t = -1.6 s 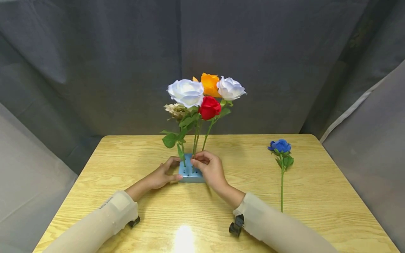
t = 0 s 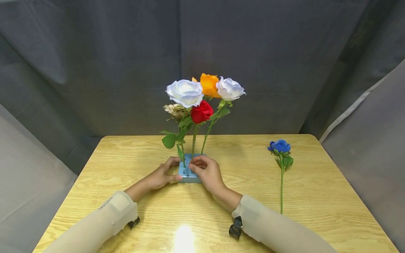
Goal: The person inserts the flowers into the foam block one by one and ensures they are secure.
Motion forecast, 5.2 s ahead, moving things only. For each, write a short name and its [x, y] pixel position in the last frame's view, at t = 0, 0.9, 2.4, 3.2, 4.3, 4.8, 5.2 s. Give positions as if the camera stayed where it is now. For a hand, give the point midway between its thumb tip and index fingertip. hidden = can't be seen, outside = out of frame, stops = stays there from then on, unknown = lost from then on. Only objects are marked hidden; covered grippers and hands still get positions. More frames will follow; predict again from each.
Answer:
right hand: [196, 163] [211, 161] [258, 170] [280, 171] [286, 179] stops

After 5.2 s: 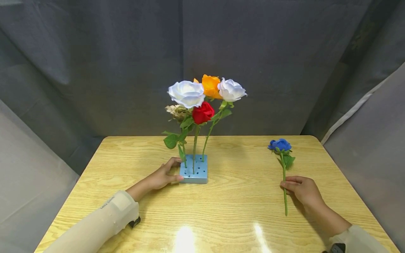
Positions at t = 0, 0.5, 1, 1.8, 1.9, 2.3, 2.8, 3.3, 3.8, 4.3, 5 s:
blue artificial rose: [283, 160] [283, 160] [281, 154] [267, 141] [265, 139] [257, 134] [252, 129] [240, 126] [224, 125] [218, 126] [215, 130]
right hand: [287, 180] [285, 180] [282, 175] [264, 169] [261, 168] [251, 164] [241, 162] [231, 159] [218, 156] [213, 154] [210, 157]

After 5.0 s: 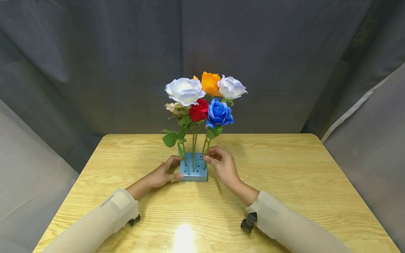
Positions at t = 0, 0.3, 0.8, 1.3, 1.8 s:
blue artificial rose: [215, 129] [214, 129] [212, 131] [208, 137] [208, 137]

